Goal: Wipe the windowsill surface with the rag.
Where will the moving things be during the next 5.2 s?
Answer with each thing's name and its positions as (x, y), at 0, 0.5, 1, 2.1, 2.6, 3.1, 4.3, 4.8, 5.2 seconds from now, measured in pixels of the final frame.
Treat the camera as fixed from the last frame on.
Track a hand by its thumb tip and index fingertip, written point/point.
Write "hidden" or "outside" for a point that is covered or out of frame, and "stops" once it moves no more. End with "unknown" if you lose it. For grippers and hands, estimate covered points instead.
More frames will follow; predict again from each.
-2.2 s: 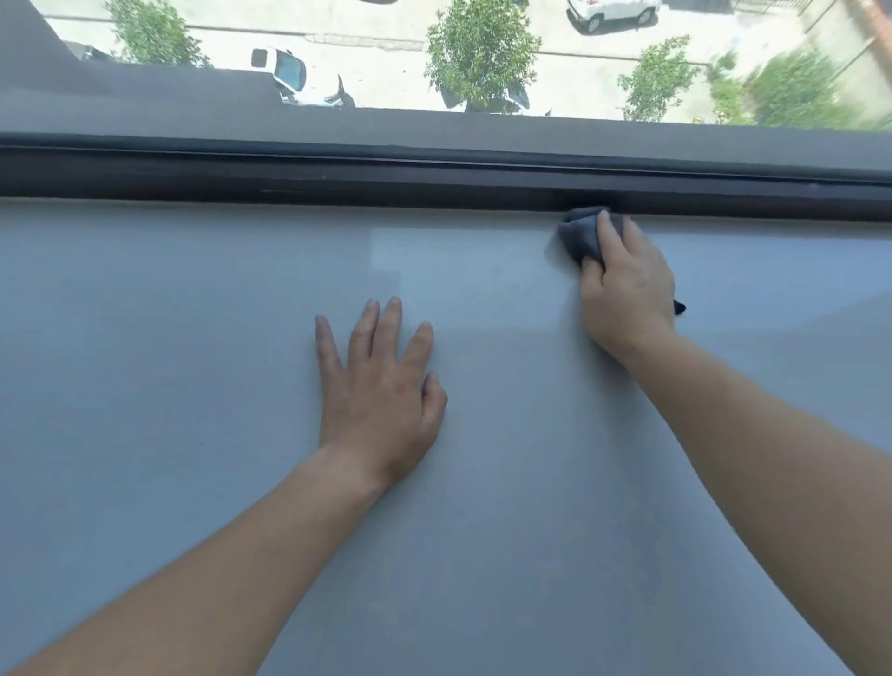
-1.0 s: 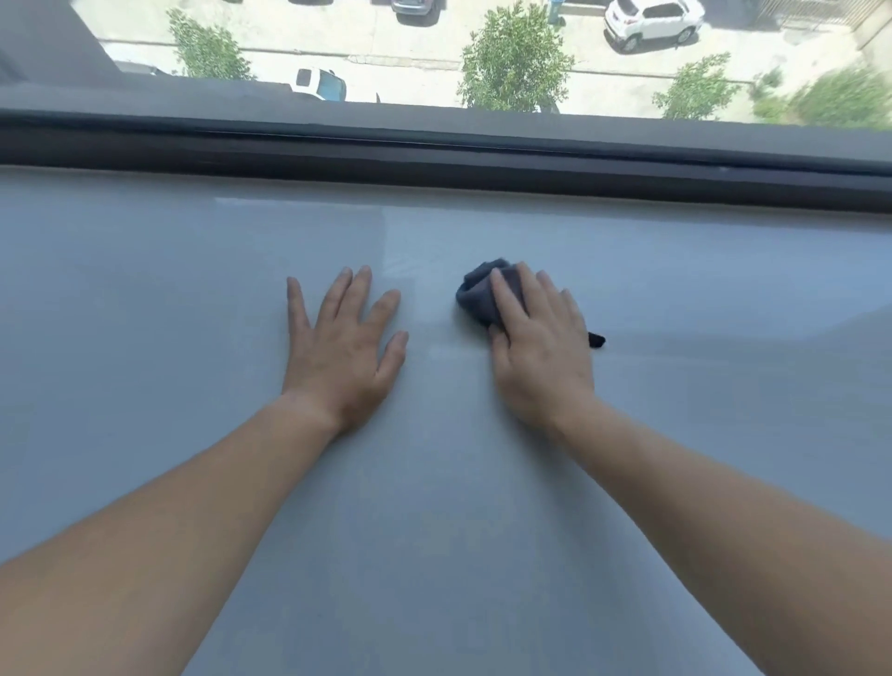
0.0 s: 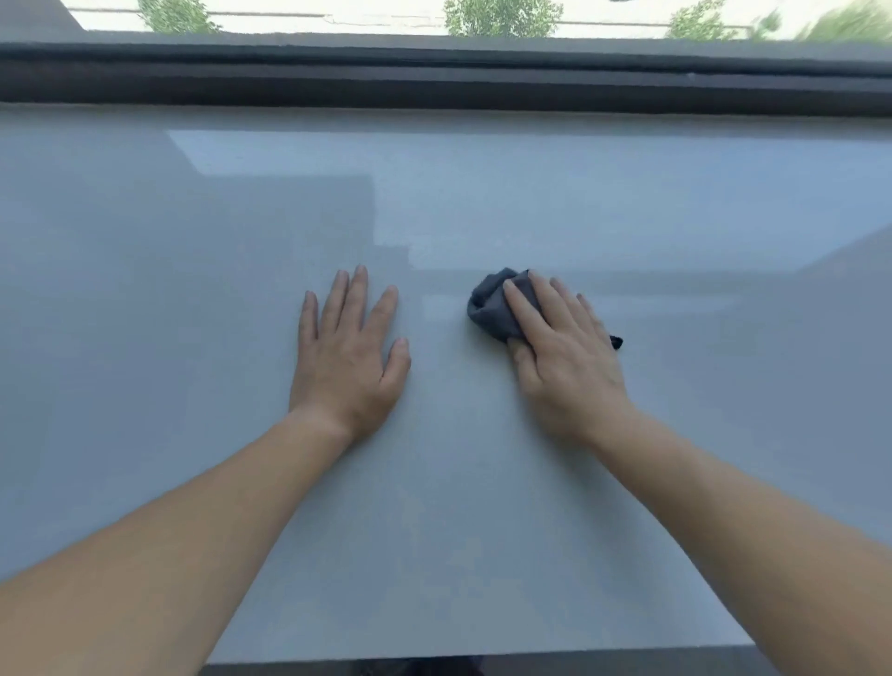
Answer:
dark gray rag: (498, 305) (549, 338) (488, 461) (665, 462) (598, 379) (556, 349) (507, 195) (491, 148) (614, 140)
left hand: (399, 339)/(387, 284) (403, 425)/(400, 371) (412, 445)/(404, 374) (487, 421)/(475, 354) (490, 414)/(472, 370) (489, 381)/(464, 331) (489, 257)/(467, 195) (489, 257)/(468, 209) (488, 256)/(468, 205)
right hand: (522, 341)/(514, 287) (561, 379)/(573, 326) (502, 518)/(511, 447) (675, 515)/(690, 454) (623, 426)/(622, 366) (590, 394)/(572, 334) (533, 224)/(520, 176) (511, 172)/(507, 126) (612, 164)/(632, 126)

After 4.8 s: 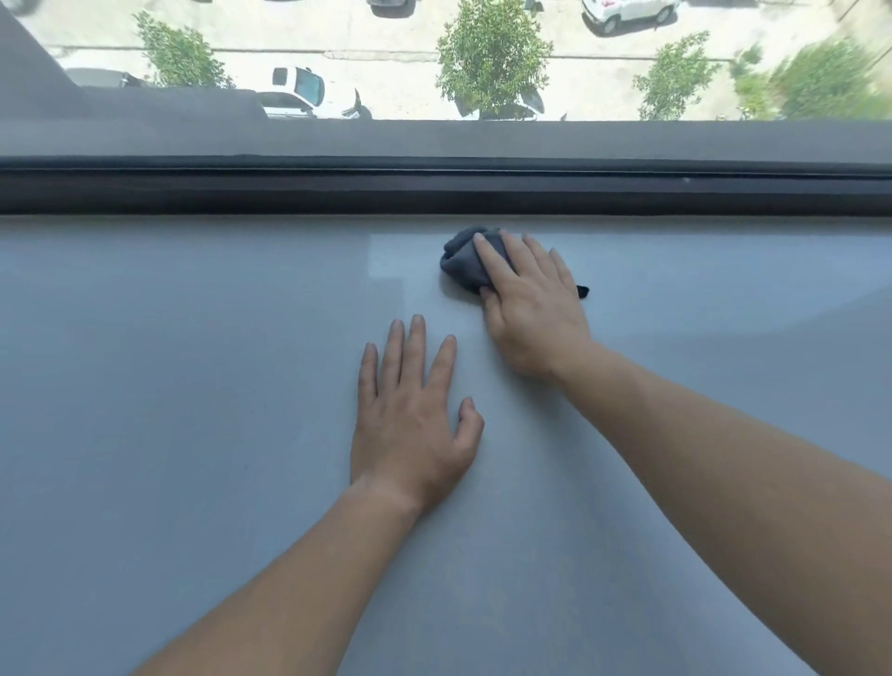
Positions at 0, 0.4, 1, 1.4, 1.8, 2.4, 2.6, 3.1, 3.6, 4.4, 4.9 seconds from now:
dark gray rag: (470, 261) (605, 250) (646, 268) (619, 321) (626, 352) (661, 367) (646, 428) (696, 423) (681, 524) outside outside
left hand: (466, 400)/(444, 335) (465, 398)/(443, 332) (468, 399)/(445, 332) (549, 466)/(516, 400) (545, 469)/(510, 405) (547, 472)/(510, 405) (548, 472)/(511, 406) (568, 519)/(530, 445) (597, 608)/(563, 515) (593, 601)/(573, 523) (669, 620)/(637, 540)
right hand: (492, 288)/(488, 237) (603, 277)/(624, 234) (656, 298)/(659, 253) (646, 353)/(634, 300) (658, 384)/(641, 331) (679, 408)/(676, 351) (686, 463)/(664, 404) (716, 469)/(712, 406) (706, 579)/(707, 506) outside outside

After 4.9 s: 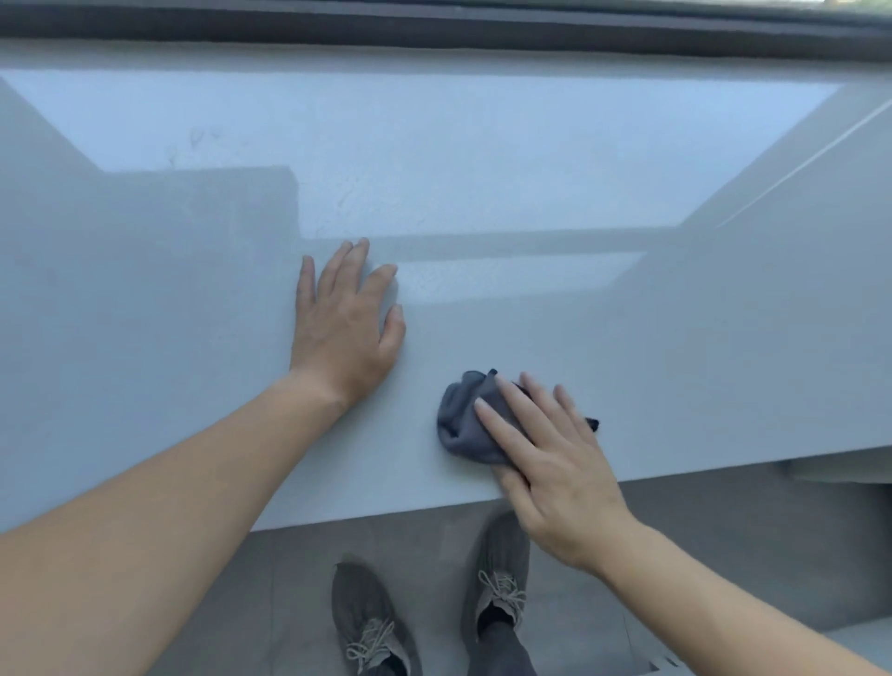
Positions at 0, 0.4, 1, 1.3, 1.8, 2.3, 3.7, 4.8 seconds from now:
dark gray rag: (471, 418) (486, 305) (520, 141) (489, 144) (485, 60) (565, 62) (579, 176) (581, 280)
left hand: (393, 307)/(385, 268) (424, 255)/(408, 211) (429, 253)/(411, 216) (433, 211)/(407, 196) (460, 155)/(438, 121) (466, 150)/(441, 118) (520, 198)/(487, 155) (535, 305)/(502, 253)
right hand: (497, 465)/(479, 405) (503, 341)/(495, 291) (532, 166)/(530, 126) (517, 160)/(498, 124) (495, 81)/(497, 41) (570, 85)/(579, 50) (606, 202)/(592, 157) (608, 315)/(595, 265)

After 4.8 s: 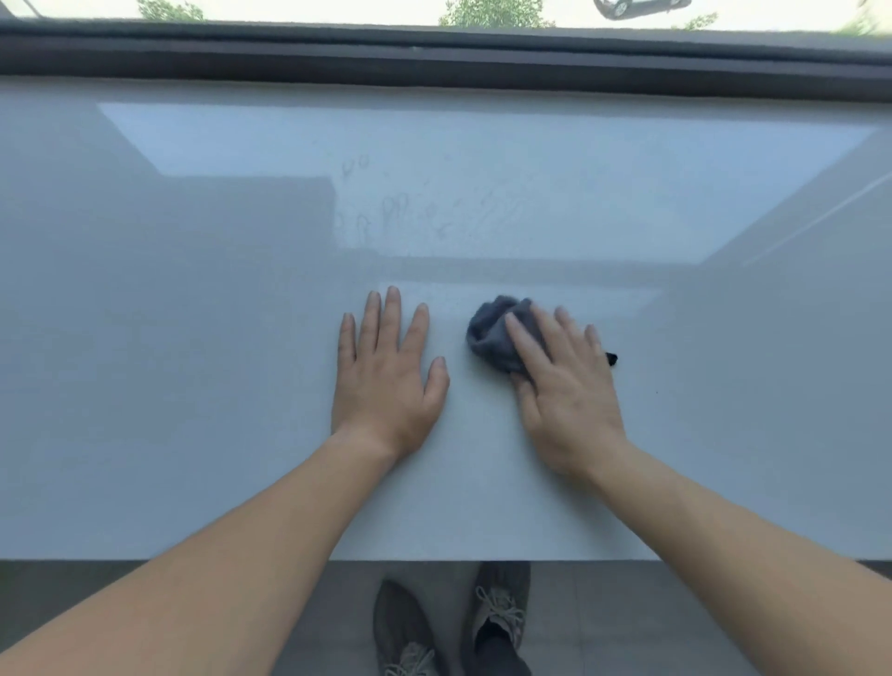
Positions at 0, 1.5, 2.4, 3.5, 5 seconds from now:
dark gray rag: (499, 333) (643, 405) (627, 225) (559, 117) (615, 186)
left hand: (437, 358)/(416, 299) (463, 393)/(459, 339) (526, 299)/(505, 253) (526, 218)/(508, 177) (600, 276)/(575, 240)
right hand: (523, 374)/(516, 318) (657, 454)/(662, 393) (638, 256)/(644, 208) (575, 136)/(569, 100) (639, 212)/(625, 174)

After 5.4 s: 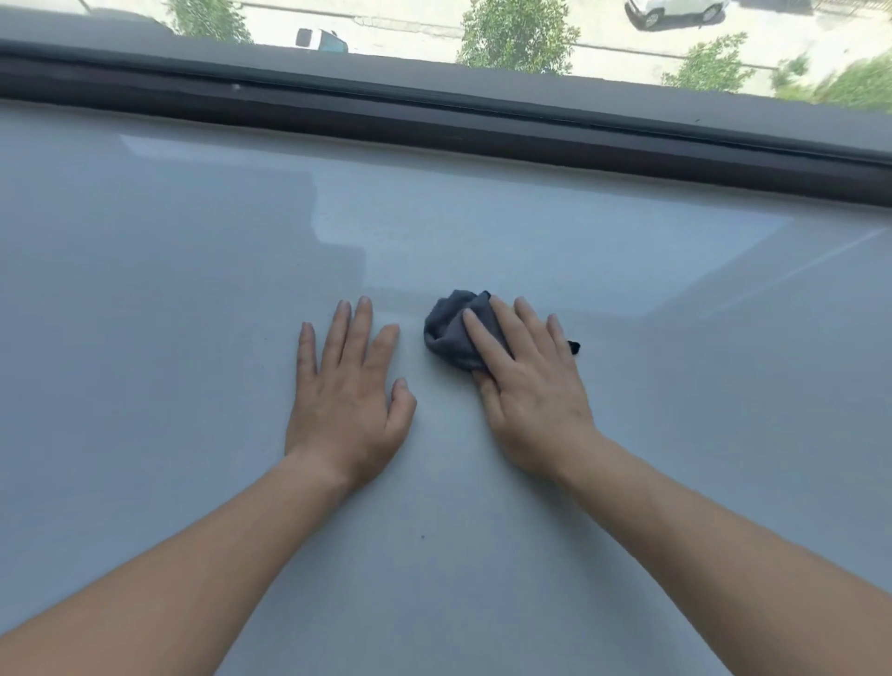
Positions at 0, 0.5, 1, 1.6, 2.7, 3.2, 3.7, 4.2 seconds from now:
dark gray rag: (456, 329) (464, 409) (487, 439) (438, 596) (644, 491) (564, 446) (577, 363) (596, 256)
left hand: (398, 383)/(388, 326) (392, 379)/(385, 323) (361, 515)/(351, 441) (359, 520)/(354, 447) (492, 463)/(481, 400) (502, 462)/(482, 395) (502, 458)/(481, 401) (506, 286)/(493, 245)
right hand: (481, 370)/(473, 311) (502, 451)/(486, 387) (516, 490)/(510, 423) (458, 668)/(465, 581) (652, 545)/(666, 480) (594, 491)/(581, 428) (615, 396)/(593, 340) (614, 289)/(612, 241)

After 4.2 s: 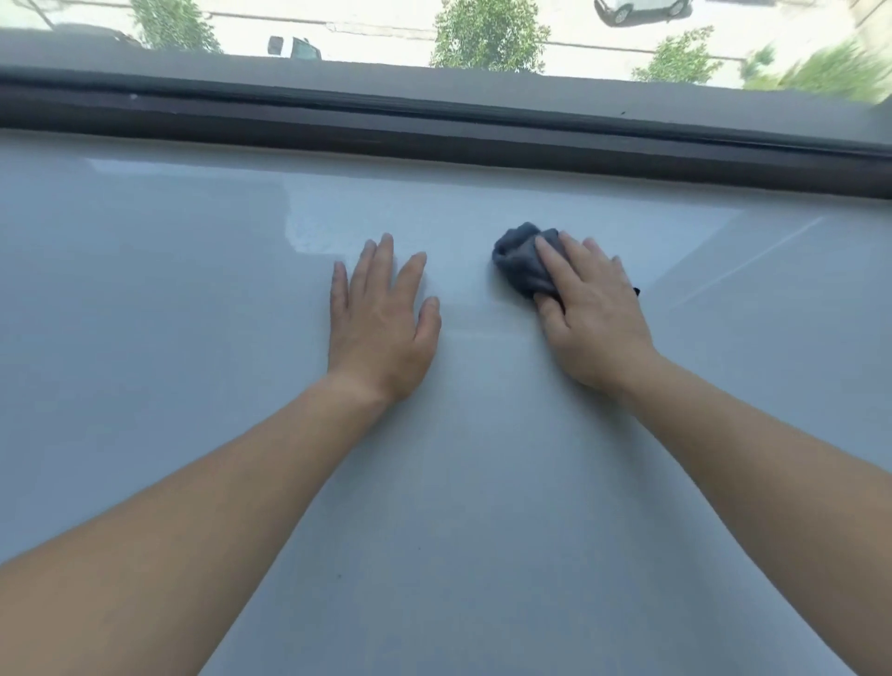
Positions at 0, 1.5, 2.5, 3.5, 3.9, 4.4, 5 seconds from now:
dark gray rag: (525, 259) (563, 236) (615, 321) (620, 477) (619, 587) (660, 663) outside
left hand: (425, 296)/(415, 253) (436, 294)/(418, 248) (515, 333)/(498, 288) (528, 467)/(505, 397) (512, 560)/(490, 477) (518, 566)/(499, 489) (604, 586)/(580, 507)
right hand: (545, 293)/(542, 243) (588, 268)/(583, 221) (635, 368)/(634, 305) (659, 533)/(647, 463) (664, 658)/(650, 570) outside/(692, 645) outside

